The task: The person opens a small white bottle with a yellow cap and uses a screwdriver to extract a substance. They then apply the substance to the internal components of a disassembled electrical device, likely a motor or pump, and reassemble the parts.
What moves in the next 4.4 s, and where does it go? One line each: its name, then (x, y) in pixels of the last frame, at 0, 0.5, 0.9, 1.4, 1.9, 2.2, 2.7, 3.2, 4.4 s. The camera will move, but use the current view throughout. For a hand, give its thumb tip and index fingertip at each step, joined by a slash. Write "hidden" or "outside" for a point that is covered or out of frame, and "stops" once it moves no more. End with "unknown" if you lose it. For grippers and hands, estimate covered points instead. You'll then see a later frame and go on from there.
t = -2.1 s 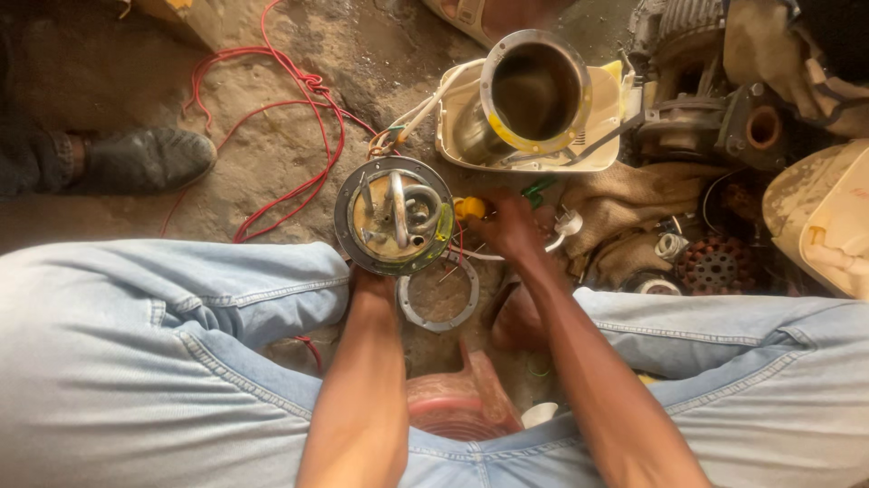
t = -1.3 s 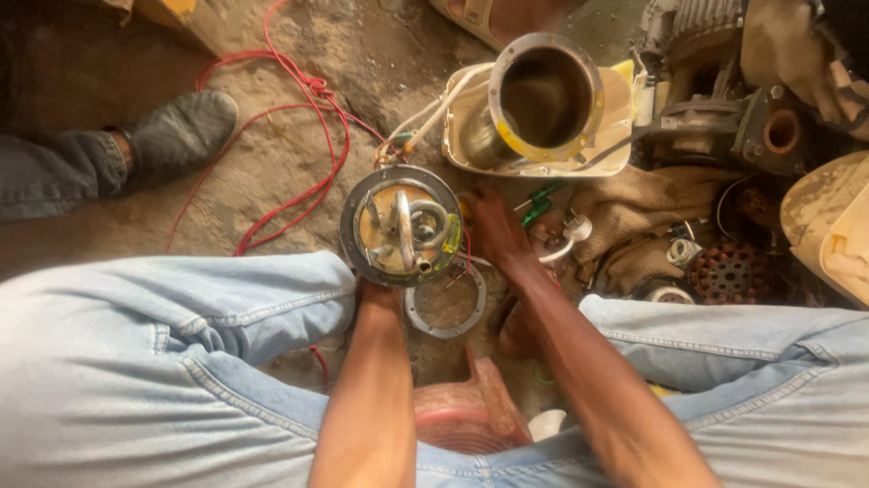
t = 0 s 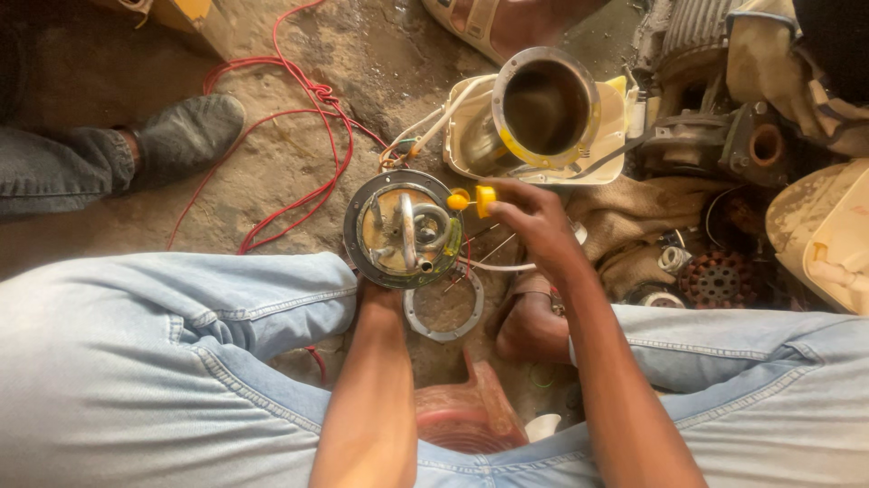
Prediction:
round heating element assembly with wires: (402, 229) (401, 234) (410, 241) (413, 245) (416, 244) (409, 249) (421, 250) (432, 241) (437, 242)
yellow bottle cap with applicator: (485, 201) (484, 210) (445, 180) (470, 202) (499, 223) (488, 241) (403, 172) (406, 176) (392, 169)
left hand: (447, 259)/(432, 217) (441, 260)/(430, 222) (435, 257)/(424, 219) (440, 254)/(427, 218) (436, 252)/(417, 216) (435, 252)/(415, 216) (431, 260)/(410, 228) (432, 271)/(408, 240) (433, 270)/(409, 242)
right hand: (495, 207)/(485, 183) (486, 217)/(481, 188) (447, 193)/(449, 161) (469, 218)/(468, 180) (501, 237)/(495, 200) (497, 253)/(488, 217) (420, 194)/(394, 155) (422, 198)/(379, 170) (363, 182)/(407, 156)

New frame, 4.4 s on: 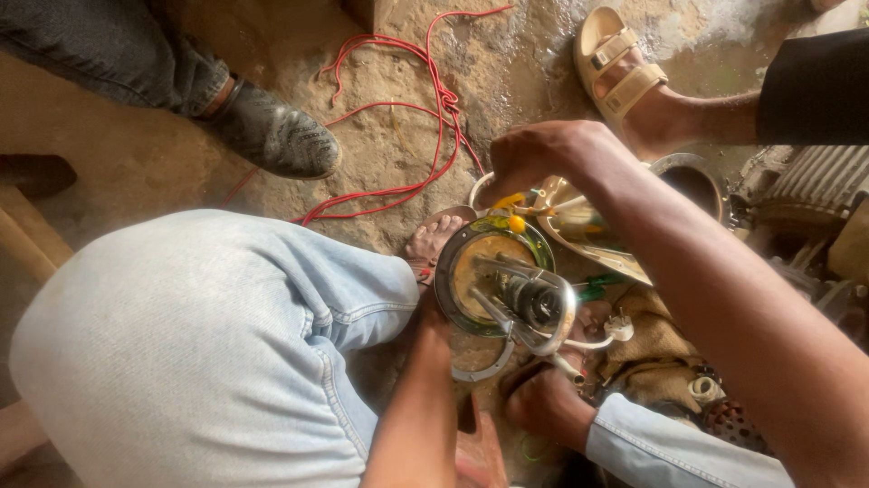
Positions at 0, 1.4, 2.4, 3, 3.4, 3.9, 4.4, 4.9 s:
round heating element assembly with wires: (497, 278) (501, 277) (502, 274) (495, 278) (468, 257) (470, 265) stops
yellow bottle cap with applicator: (509, 203) (470, 225) (481, 201) (720, 275) (573, 280) (543, 251) (542, 259) (543, 242)
left hand: (483, 302)/(470, 266) (502, 280)/(486, 245) (489, 292)/(470, 259) (501, 268)/(480, 238) (495, 272)/(476, 239) (496, 276)/(480, 244) stops
right hand: (475, 203)/(529, 198) (442, 212)/(480, 211) (481, 221)/(465, 201) (689, 303)/(715, 258) (569, 290)/(584, 266) (535, 271)/(543, 241) (540, 274)/(541, 243) (542, 264)/(547, 234)

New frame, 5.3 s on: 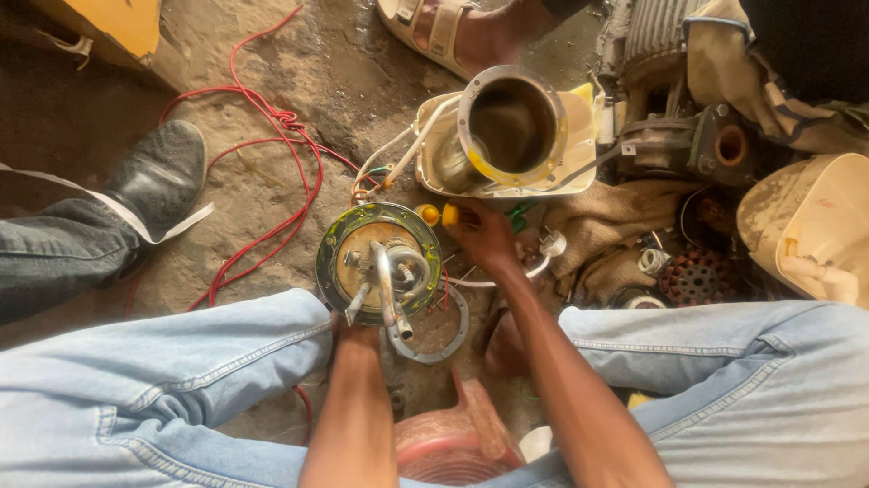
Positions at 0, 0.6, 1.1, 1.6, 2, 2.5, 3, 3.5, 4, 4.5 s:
round heating element assembly with wires: (379, 263) (377, 265) (391, 253) (406, 237) (413, 237) (408, 243) stops
yellow bottle cap with applicator: (451, 214) (455, 226) (442, 327) (306, 342) (290, 333) (323, 352) (345, 344) (378, 344) (420, 333) (334, 330)
left hand: (410, 269)/(382, 251) (411, 265)/(381, 247) (378, 236)/(373, 231) (353, 266)/(388, 258) (357, 274)/(391, 259) (346, 266)/(379, 250) (313, 240)/(347, 222) (328, 234)/(361, 220) (326, 223)/(358, 211) (351, 250)/(381, 242)
right hand: (450, 228)/(453, 201) (459, 235)/(460, 213) (475, 329)/(472, 281) (341, 332)/(365, 305) (324, 320)/(348, 290) (354, 342)/(377, 310) (378, 322)/(383, 325) (407, 322)/(411, 327) (451, 318)/(451, 321) (359, 320)/(368, 309)

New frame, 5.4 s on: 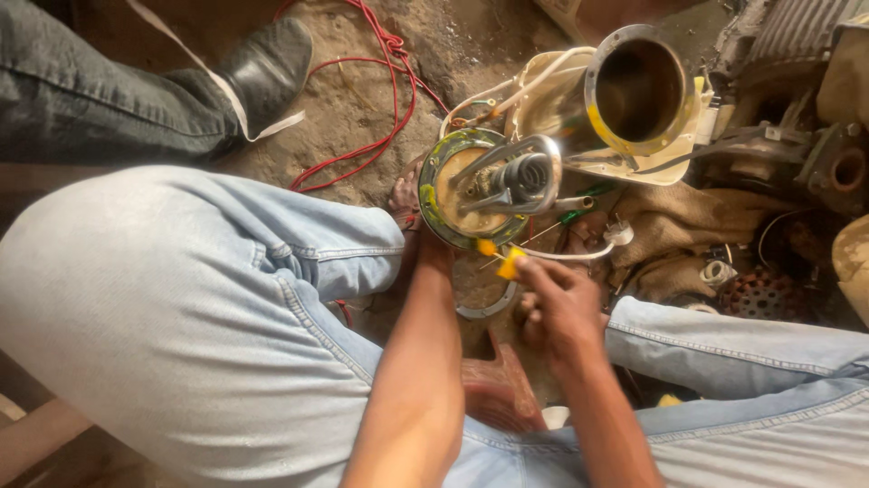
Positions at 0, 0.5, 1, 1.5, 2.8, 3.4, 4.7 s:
round heating element assembly with wires: (481, 187) (448, 186) (452, 194) (452, 195) (738, 126) outside outside
yellow bottle cap with applicator: (512, 263) (539, 197) (513, 164) (518, 163) (512, 184) stops
left hand: (435, 144)/(462, 146) (432, 147)/(457, 153) (435, 156)/(457, 164) (439, 161)/(458, 171) (867, 21)/outside outside outside
right hand: (527, 263)/(523, 265) (539, 201)/(555, 187) (517, 173)/(523, 146) (524, 175)/(523, 149) (733, 199)/(706, 182) (733, 197)/(696, 194) outside

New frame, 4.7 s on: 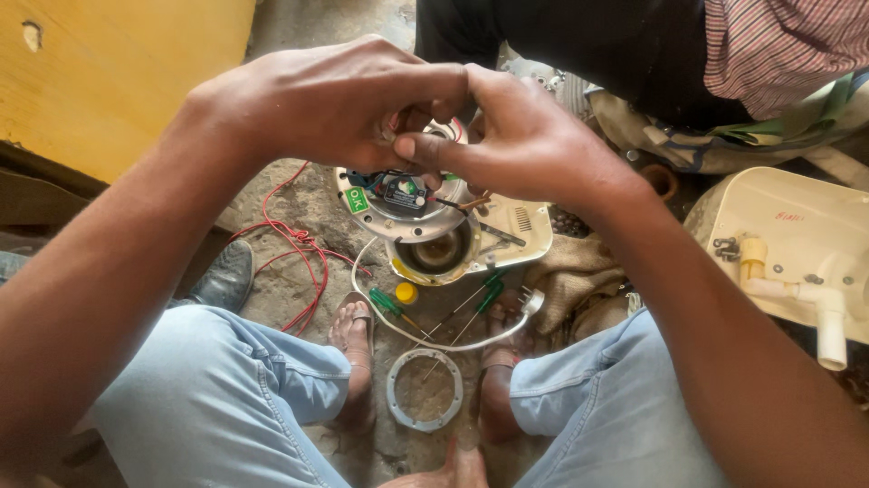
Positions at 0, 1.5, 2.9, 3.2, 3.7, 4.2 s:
round heating element assembly with wires: (405, 183) (432, 165) (401, 128) (395, 150) (439, 161) (452, 148)
flanged steel cylindrical tank: (434, 244) (460, 280) (454, 230) (454, 228) (450, 227) (449, 215)
left hand: (417, 160)/(439, 108) (421, 261)/(414, 260) (415, 222)/(413, 212) (414, 215)/(415, 210) (411, 213)/(409, 209) (411, 198)/(408, 194)
right hand: (403, 152)/(435, 115) (430, 78)/(446, 81) (420, 37)/(429, 42) (420, 84)/(427, 79) (462, 91)/(466, 86) (454, 81)/(460, 76)

